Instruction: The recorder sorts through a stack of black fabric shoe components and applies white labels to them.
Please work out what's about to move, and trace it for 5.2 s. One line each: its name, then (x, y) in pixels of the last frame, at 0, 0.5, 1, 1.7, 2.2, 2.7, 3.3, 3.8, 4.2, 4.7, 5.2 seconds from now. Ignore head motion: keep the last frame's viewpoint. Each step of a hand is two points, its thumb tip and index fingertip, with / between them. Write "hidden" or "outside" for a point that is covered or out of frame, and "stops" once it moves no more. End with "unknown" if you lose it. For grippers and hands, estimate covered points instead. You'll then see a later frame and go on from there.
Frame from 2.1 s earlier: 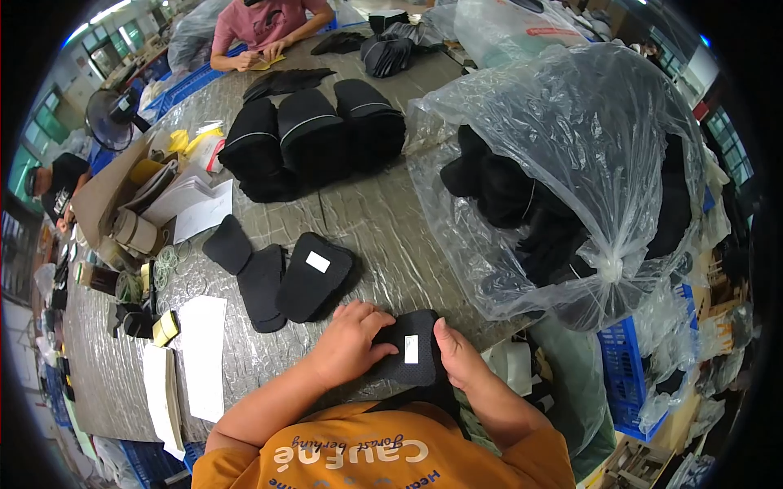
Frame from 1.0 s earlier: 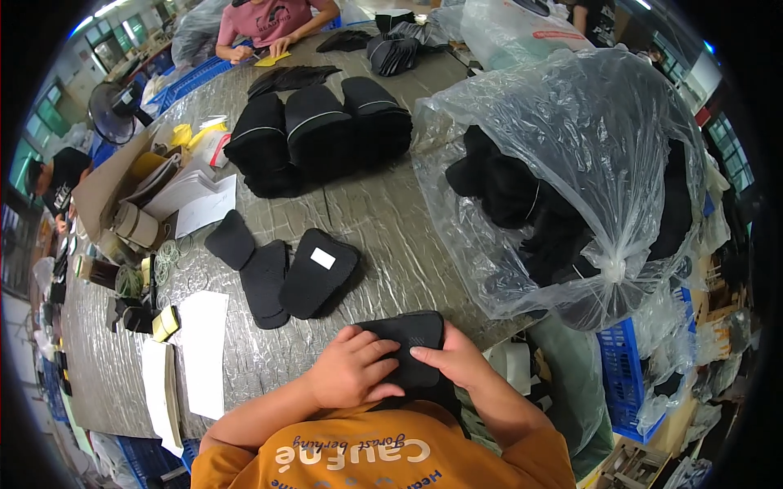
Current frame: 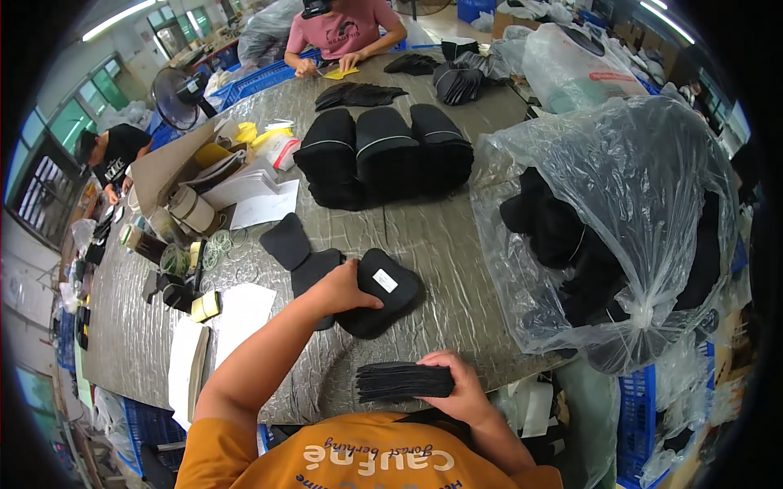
stack of black fabric pieces: (404, 381) (393, 376) (409, 357) (375, 320) (384, 324) (406, 306) (399, 327) (409, 303) (413, 318) (371, 339) (361, 354)
black fabric stack with white label: (380, 293) (405, 332) (413, 327) hidden hidden hidden hidden hidden hidden hidden hidden
pale rubber band: hidden hidden hidden hidden hidden hidden hidden (382, 316) (394, 319) (373, 317) (374, 338)
left hand: (375, 307)/(354, 264) (386, 358)/(392, 321) (389, 401)/(389, 316) (366, 339)/(369, 301) (377, 353)/(352, 295) (272, 280)/(265, 275) (320, 314)/(330, 319) (354, 360)/(366, 331) (353, 322)/(351, 308) (353, 324)/(361, 302) (351, 338)/(362, 316)
right hand: (416, 396)/(427, 366) (402, 388)/(411, 357) (407, 389)/(442, 305) (428, 351)/(417, 292) (384, 348)/(398, 307) (422, 318)/(406, 287) (399, 364)/(373, 303) (403, 316)/(422, 267) (419, 325)/(425, 275) (399, 337)/(418, 306) (409, 343)/(413, 346)

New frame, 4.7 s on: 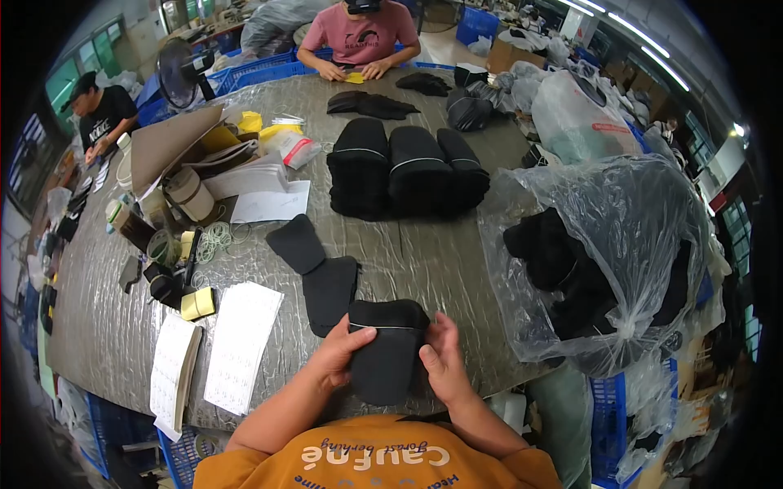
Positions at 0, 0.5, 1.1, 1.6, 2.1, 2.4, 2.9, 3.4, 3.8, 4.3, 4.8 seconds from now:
stack of black fabric pieces: (387, 348) (376, 363) (387, 359) (411, 359) (412, 352) (400, 362) (378, 280) (294, 193) (304, 190) stops
black fabric piece: (296, 243) (296, 243) (296, 243) (296, 243) (296, 243) (296, 243) (296, 243) (296, 243) (296, 243) (300, 250) (295, 276)
thin stack of black fabric pieces: (330, 293) (330, 293) (330, 293) (330, 293) (330, 293) (330, 293) (330, 293) (330, 293) (330, 293) (330, 293) (349, 305)
pale rubber band: (389, 328) (391, 347) (388, 339) (406, 334) (411, 335) (405, 346) (413, 296) (296, 201) (304, 189) stops
left hand: (375, 334)/(374, 313) (369, 348)/(371, 326) (379, 345)/(359, 312) (372, 345)/(371, 338) (404, 345)/(379, 301) (404, 359)/(388, 297) (343, 295)/(355, 268) (293, 198)/(298, 198) (296, 186)/(303, 194) (289, 233)/(276, 234) (282, 268)/(283, 258)
right hand: (416, 348)/(430, 318) (426, 353)/(429, 355) (422, 350)/(428, 333) (440, 344)/(407, 341) (423, 338)/(426, 318) (433, 340)/(446, 290) (420, 289)/(403, 273) (361, 287)/(367, 272) (365, 303)/(367, 290) (349, 304)/(370, 274) (354, 305)/(361, 274)

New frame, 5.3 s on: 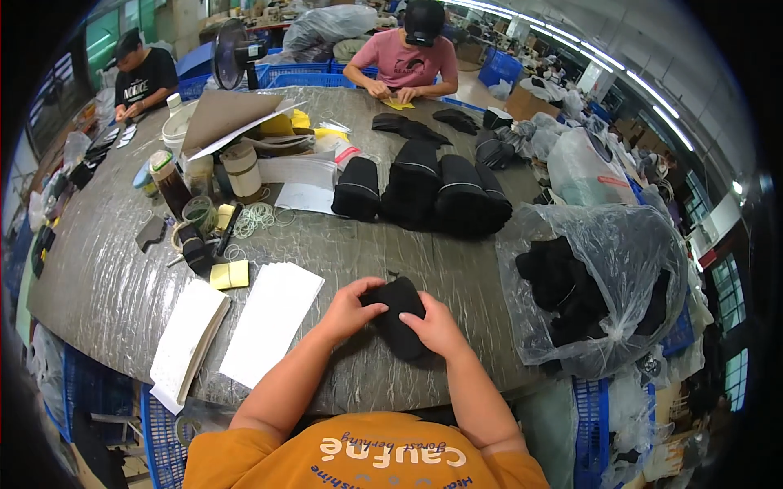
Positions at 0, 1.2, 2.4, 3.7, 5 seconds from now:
black fabric piece: (399, 315) (403, 330) stops
bundle of black fabric pieces: hidden hidden hidden (601, 334) (513, 304)
left hand: (381, 306)/(377, 282) (385, 328)/(393, 315) (360, 308)/(361, 298) (490, 340)/(492, 323) (458, 321)/(479, 278)
right hand: (403, 313)/(406, 298) (416, 346)/(424, 319) (604, 327)/(635, 323) (568, 340)/(611, 340) (482, 319)/(475, 272)

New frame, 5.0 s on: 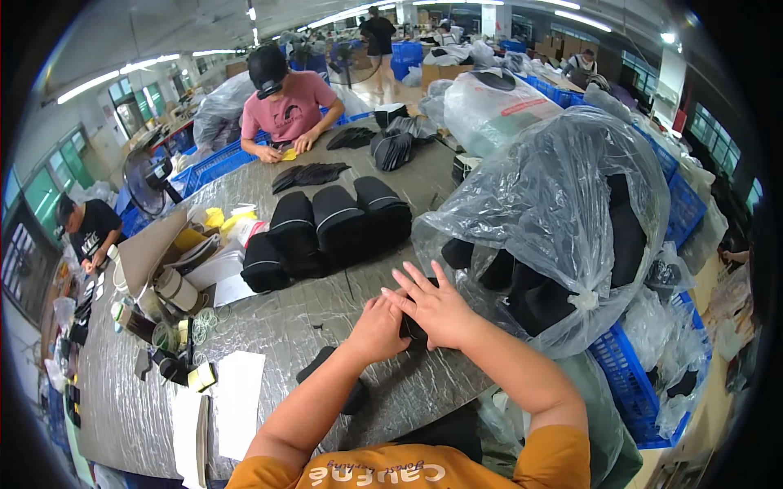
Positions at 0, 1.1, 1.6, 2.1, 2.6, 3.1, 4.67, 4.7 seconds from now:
bundle of black fabric pieces: (418, 315) (426, 309) (404, 307) stops
stack of black fabric pieces: hidden hidden hidden (426, 293) (432, 337) (412, 362) (384, 407) (382, 405)
pale rubber band: hidden (316, 304) (233, 315) stops
left hand: (405, 341)/(404, 292) (309, 297)/(310, 300) (319, 318)/(313, 310) (416, 307)/(399, 280) (419, 367)/(409, 330) (385, 357)/(396, 329) (356, 378)/(348, 372) (348, 371)/(341, 366)
right hand: (425, 331)/(388, 292) (455, 328)/(442, 277) (427, 326)/(403, 311) (436, 321)/(444, 309) (431, 351)/(453, 314) (419, 386)/(424, 339) (380, 413)/(379, 371) (380, 412)/(379, 371)

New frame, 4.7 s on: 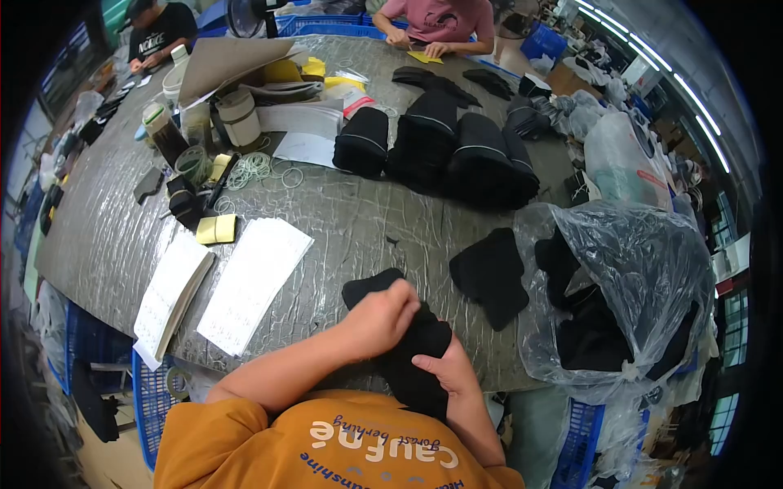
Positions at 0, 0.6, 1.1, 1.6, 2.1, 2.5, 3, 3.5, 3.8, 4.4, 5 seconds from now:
stack of black fabric pieces: (418, 358) (422, 361) (451, 345) (379, 317) (371, 315) (377, 328) (392, 330) (385, 329) (376, 327) (385, 331) (386, 324)
left hand: (411, 309)/(406, 300) (425, 319)/(421, 310) (442, 366)/(455, 308) (353, 283)/(345, 270) (383, 339)/(380, 272) (386, 349)/(390, 281) (279, 274)/(253, 237) (335, 315)/(323, 262) (379, 346)/(359, 309) (369, 340)/(358, 298) (344, 327)/(339, 305)
right hand: (408, 362)/(423, 318) (433, 338)/(423, 319) (443, 364)/(466, 322) (385, 316)/(410, 279) (396, 340)/(399, 295) (395, 353)/(410, 287) (405, 331)/(411, 301) (407, 321)/(417, 297) (406, 312)/(433, 294) (391, 334)/(414, 289) (464, 306)/(475, 285)

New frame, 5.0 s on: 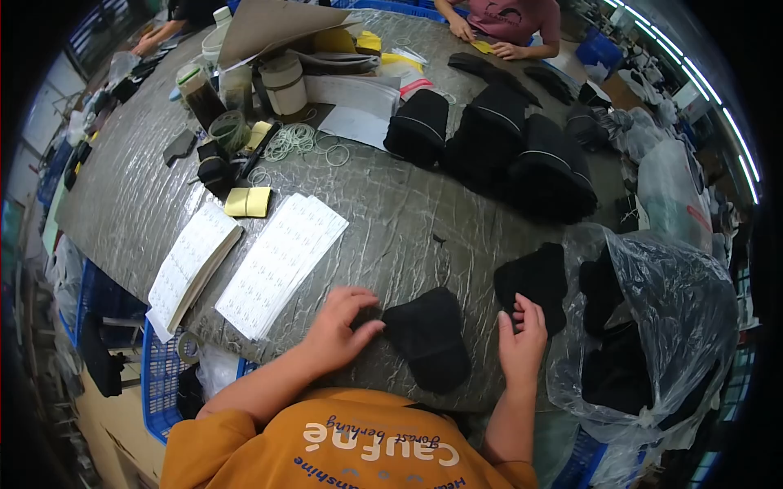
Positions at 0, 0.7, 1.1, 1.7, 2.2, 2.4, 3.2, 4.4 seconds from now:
sheet of white labels: (281, 264) (286, 258) (278, 269) (303, 283) (280, 257) (314, 284) (342, 350) (319, 350)
small white label: hidden hidden hidden hidden hidden hidden (382, 343) (449, 328)
left hand: (372, 324)/(370, 301) (302, 260)/(281, 218) (300, 261)/(282, 225) (288, 258)/(287, 250) (265, 231)/(262, 231) (284, 264)/(284, 265) (374, 308)/(368, 321) (393, 388)/(391, 371)
right hand: (499, 319)/(514, 298) (437, 344)/(462, 302) (430, 356)/(447, 310) (387, 350)/(391, 313) (383, 344)/(390, 321) (383, 328)/(394, 309) (393, 348)/(396, 337) (459, 325)/(457, 321)

